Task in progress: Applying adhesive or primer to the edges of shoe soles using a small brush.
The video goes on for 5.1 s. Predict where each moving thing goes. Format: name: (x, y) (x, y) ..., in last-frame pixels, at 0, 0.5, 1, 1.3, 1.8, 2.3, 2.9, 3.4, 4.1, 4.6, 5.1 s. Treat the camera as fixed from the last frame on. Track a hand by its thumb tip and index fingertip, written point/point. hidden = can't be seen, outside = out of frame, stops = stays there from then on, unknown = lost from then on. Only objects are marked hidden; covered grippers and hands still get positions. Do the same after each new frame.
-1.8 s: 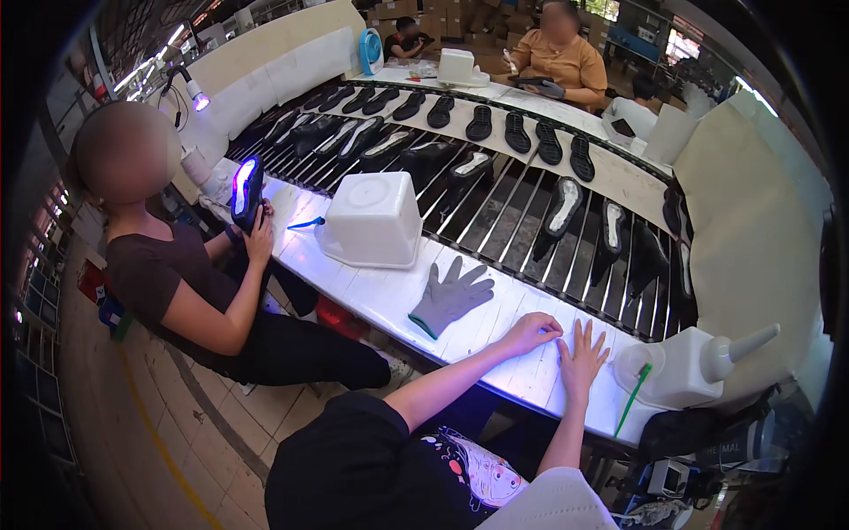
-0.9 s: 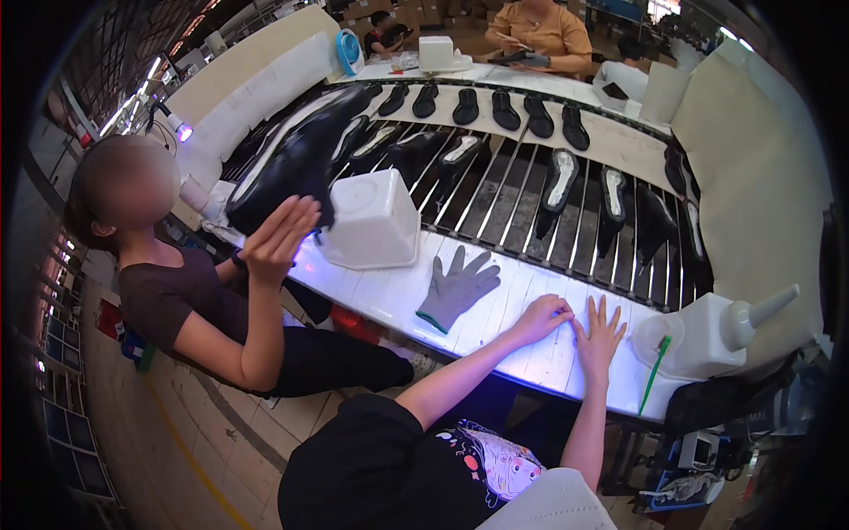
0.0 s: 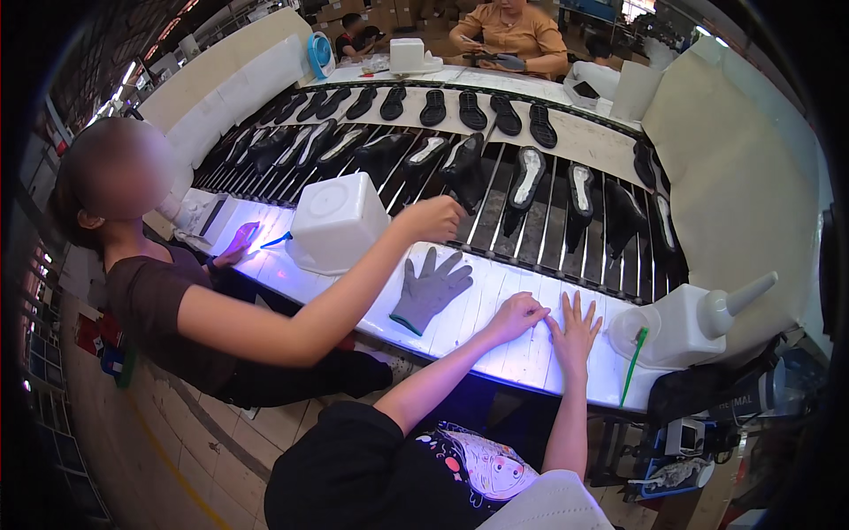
left hand: (546, 313)/(537, 318) (546, 313)/(540, 319) (547, 313)/(541, 315) (546, 316)/(540, 314) (547, 315)/(538, 315) (546, 315)/(539, 313) (552, 319)/(553, 317) (552, 321)/(555, 318) (543, 297)/(551, 308) (540, 294)/(550, 306) (544, 303)/(546, 303)

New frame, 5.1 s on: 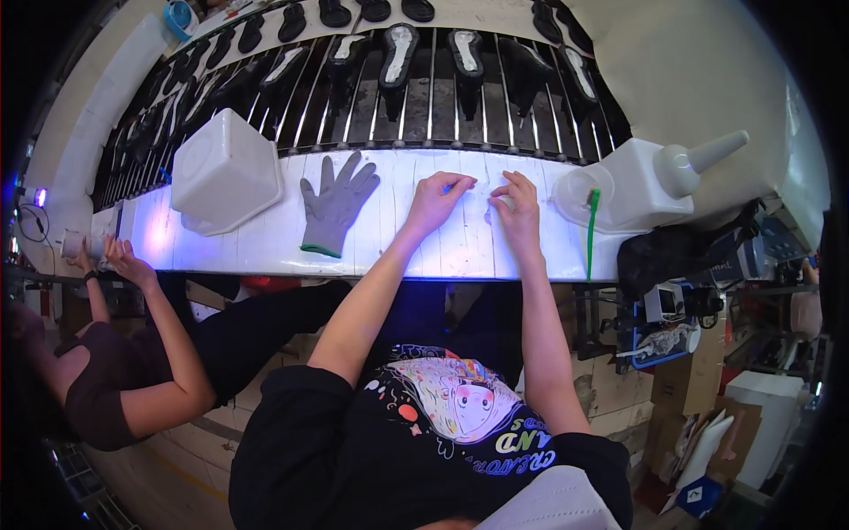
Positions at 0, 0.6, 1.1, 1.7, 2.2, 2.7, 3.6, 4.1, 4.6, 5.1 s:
black ankle boot with white underside: (397, 65) (397, 65) (397, 65) (397, 65) (397, 65) (399, 61) (471, 174) (405, 231) (426, 263) (418, 264)
green toothbrush: (590, 235) (590, 235) (590, 235) (590, 235) (590, 235) (590, 235) (592, 225) (593, 221) (600, 204) (601, 202)
left hand: (468, 183)/(471, 182) (474, 186)/(476, 185) (392, 160)/(424, 145) (532, 200)/(508, 122) (431, 144)/(461, 127) (408, 138)/(450, 128) (418, 165)/(462, 137) (446, 254)/(408, 201) (464, 283)/(450, 225) (457, 285)/(437, 233)
right hand: (497, 199)/(500, 195) (489, 181)/(492, 178) (388, 208)/(410, 172) (486, 76)/(515, 57) (378, 78)/(436, 63) (382, 84)/(417, 74) (530, 242)/(532, 155) (581, 238)/(588, 232) (608, 225)/(615, 218) (609, 221)/(614, 224)

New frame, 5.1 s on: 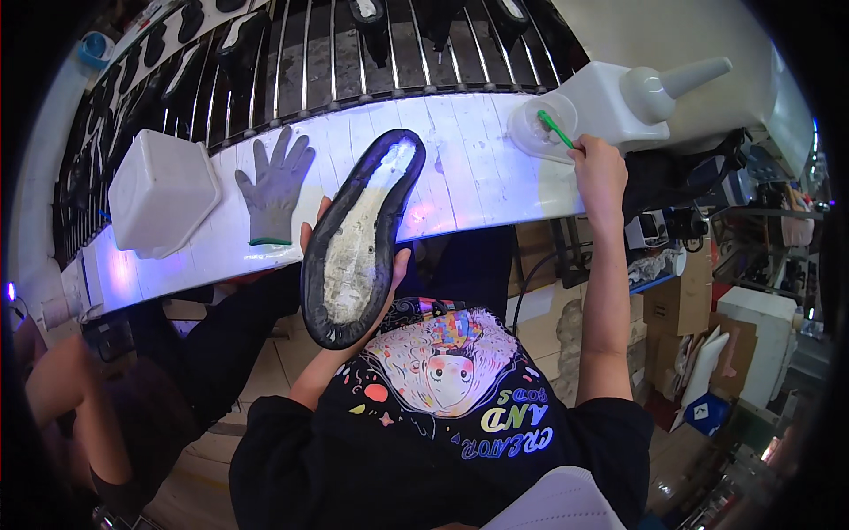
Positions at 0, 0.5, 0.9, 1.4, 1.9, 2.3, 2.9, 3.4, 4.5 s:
black ankle boot with white underside: (361, 240) (386, 242) (399, 243) (403, 243) (410, 247) (410, 248) (413, 247) (409, 251) (402, 253)
green toothbrush: (558, 132) (561, 146) (555, 138) (453, 239) (453, 249) (462, 193) (467, 219) (461, 211) (466, 201)
left hand: (408, 251)/(373, 201) (400, 255)/(364, 201) (439, 253)/(377, 208) (441, 246)/(380, 210) (442, 252)/(388, 223) (451, 255)/(390, 225) (446, 253)/(395, 225) (452, 256)/(397, 225) (444, 259)/(404, 194)
right hand: (571, 151)/(577, 153) (567, 160)/(566, 155) (552, 154)/(544, 145) (463, 249)/(461, 234) (465, 261)/(462, 246) (477, 211)/(476, 204) (481, 223)/(479, 221) (478, 232)/(475, 220) (483, 237)/(482, 225)

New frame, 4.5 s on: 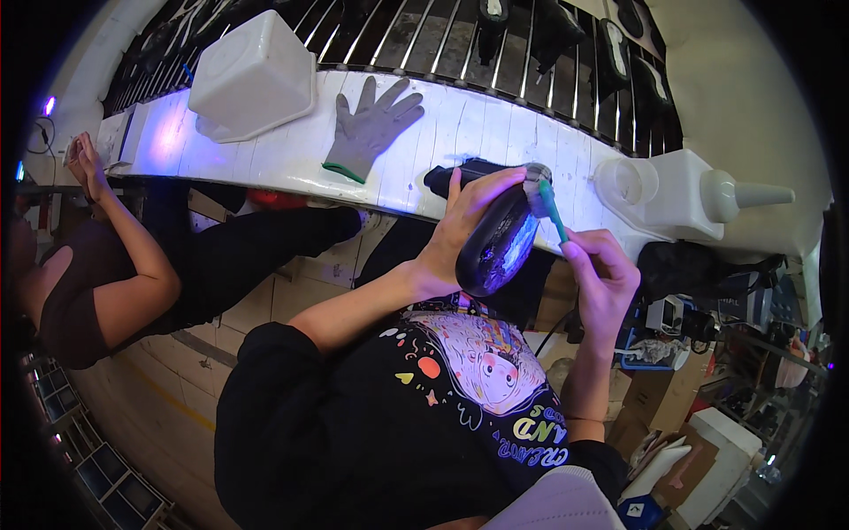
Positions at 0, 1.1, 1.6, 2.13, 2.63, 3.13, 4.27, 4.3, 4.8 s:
black ankle boot with white underside: (497, 232) (521, 179) (500, 155) (451, 126) (474, 186) (509, 183) (526, 196) (525, 198) (513, 182)
green toothbrush: (554, 216) (580, 178) (630, 168) (623, 199) (641, 186) (572, 244) (601, 166) (599, 169) (580, 192)
left hand: (519, 257)/(516, 184) (481, 218)/(536, 185) (465, 187)/(514, 144) (425, 133)/(438, 107) (457, 133)/(491, 150) (489, 131)/(510, 133) (513, 165)/(519, 138) (513, 163)/(520, 138) (499, 129)/(516, 126)
right hand: (562, 252)/(565, 241) (608, 195)/(612, 183) (640, 204)/(641, 192) (629, 213)/(632, 216) (642, 185)/(633, 177) (578, 257)/(582, 235) (619, 164)/(621, 149) (618, 166)/(620, 151) (600, 211)/(601, 192)

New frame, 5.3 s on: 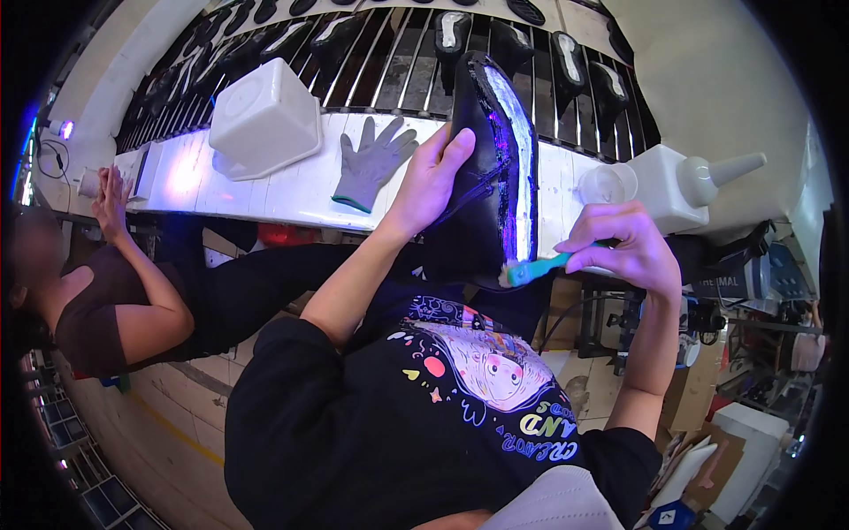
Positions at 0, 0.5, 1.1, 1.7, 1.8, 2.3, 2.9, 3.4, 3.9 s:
black ankle boot with white underside: (488, 179) (488, 195) (500, 260) (490, 274) (492, 265) (500, 223) (473, 189) (464, 175) (367, 34)
green toothbrush: (547, 266) (544, 245) (537, 240) (563, 245) (560, 238) (554, 217) (605, 204) (588, 223) (588, 223)
left hand: (470, 132)/(487, 131) (479, 138)/(497, 151) (516, 209)/(539, 235) (529, 262)/(542, 286) unknown
right hand: (569, 256)/(567, 240) (568, 251)/(566, 232) (565, 247)/(557, 227) (579, 252)/(571, 231) (579, 250)/(572, 230) (569, 227)/(570, 213) (593, 211)/(598, 200) (581, 243)/(612, 237) (591, 249)/(624, 240)

